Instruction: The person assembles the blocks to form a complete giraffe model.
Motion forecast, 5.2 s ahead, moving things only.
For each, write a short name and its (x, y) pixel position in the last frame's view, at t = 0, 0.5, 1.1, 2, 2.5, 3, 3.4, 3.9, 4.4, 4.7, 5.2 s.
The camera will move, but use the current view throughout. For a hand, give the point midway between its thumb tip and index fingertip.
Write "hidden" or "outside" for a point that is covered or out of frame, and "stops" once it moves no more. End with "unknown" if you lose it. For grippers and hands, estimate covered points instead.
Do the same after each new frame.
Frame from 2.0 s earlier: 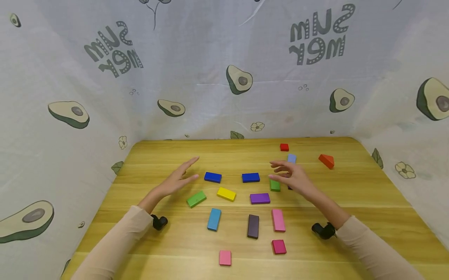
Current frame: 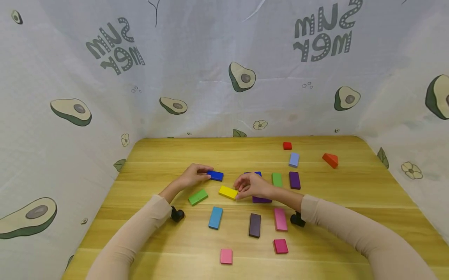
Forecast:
dark blue rectangular block: (215, 176) (216, 176) (218, 178) (225, 182) (228, 183) (231, 184) stops
left hand: (220, 173) (220, 174) (222, 177) (229, 182) (232, 184) stops
right hand: (244, 194) (243, 197) (244, 195) (248, 194) (249, 194) (250, 193) (250, 193) (249, 192) (249, 192) (249, 193) (259, 180)

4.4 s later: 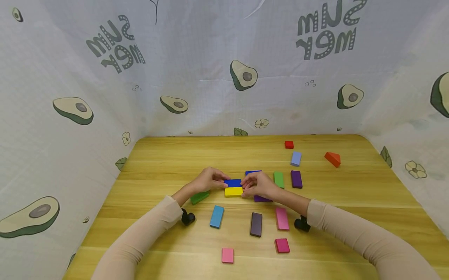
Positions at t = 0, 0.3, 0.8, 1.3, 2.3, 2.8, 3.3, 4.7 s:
dark blue rectangular block: (253, 173) (253, 173) (253, 173) (253, 173) (255, 175) (254, 176) (254, 178) (251, 183)
right hand: (250, 192) (250, 192) (261, 180) (267, 173) (268, 176) (268, 177) (267, 179) (265, 185)

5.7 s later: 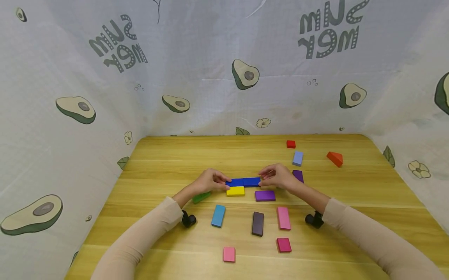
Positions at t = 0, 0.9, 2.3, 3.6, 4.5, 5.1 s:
bright purple rectangular block: (265, 196) (265, 196) (259, 192) (254, 190) stops
right hand: (268, 181) (279, 193) (274, 194) (270, 192) (269, 189) (268, 186)

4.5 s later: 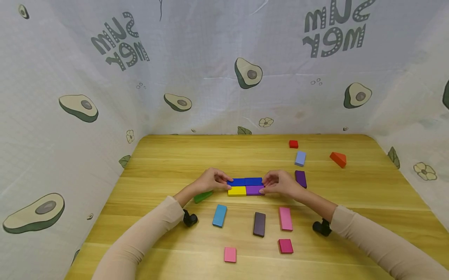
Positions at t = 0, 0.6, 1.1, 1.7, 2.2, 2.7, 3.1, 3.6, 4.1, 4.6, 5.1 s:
sky blue rectangular block: (220, 215) (220, 215) (220, 215) (220, 215) (220, 215) (221, 215) (225, 213) (229, 210) (232, 207) stops
left hand: (239, 186) (240, 186) (231, 188) (222, 209) (223, 220) (225, 222) (231, 219) (236, 217) (240, 214) stops

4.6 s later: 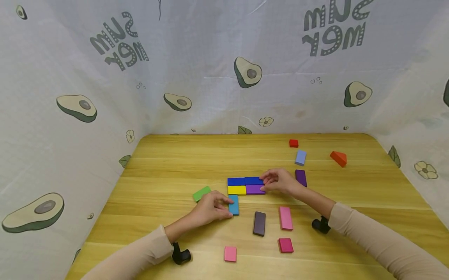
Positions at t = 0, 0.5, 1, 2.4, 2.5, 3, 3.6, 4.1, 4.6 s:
left hand: (240, 211) (241, 211) (241, 211) (243, 193) stops
right hand: (270, 186) (270, 186) (270, 186) (270, 186) (270, 186) (270, 186) (275, 191) (275, 217) (272, 226)

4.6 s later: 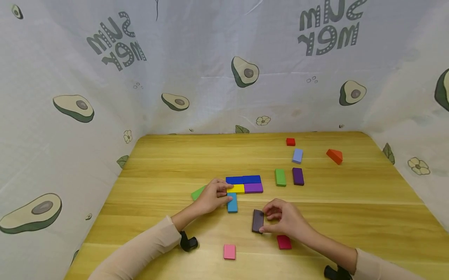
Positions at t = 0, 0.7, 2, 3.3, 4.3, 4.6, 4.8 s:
dark brown rectangular block: (257, 221) (258, 221) (260, 215) (263, 203) stops
right hand: (270, 224) (269, 225) (270, 219) (274, 206) stops

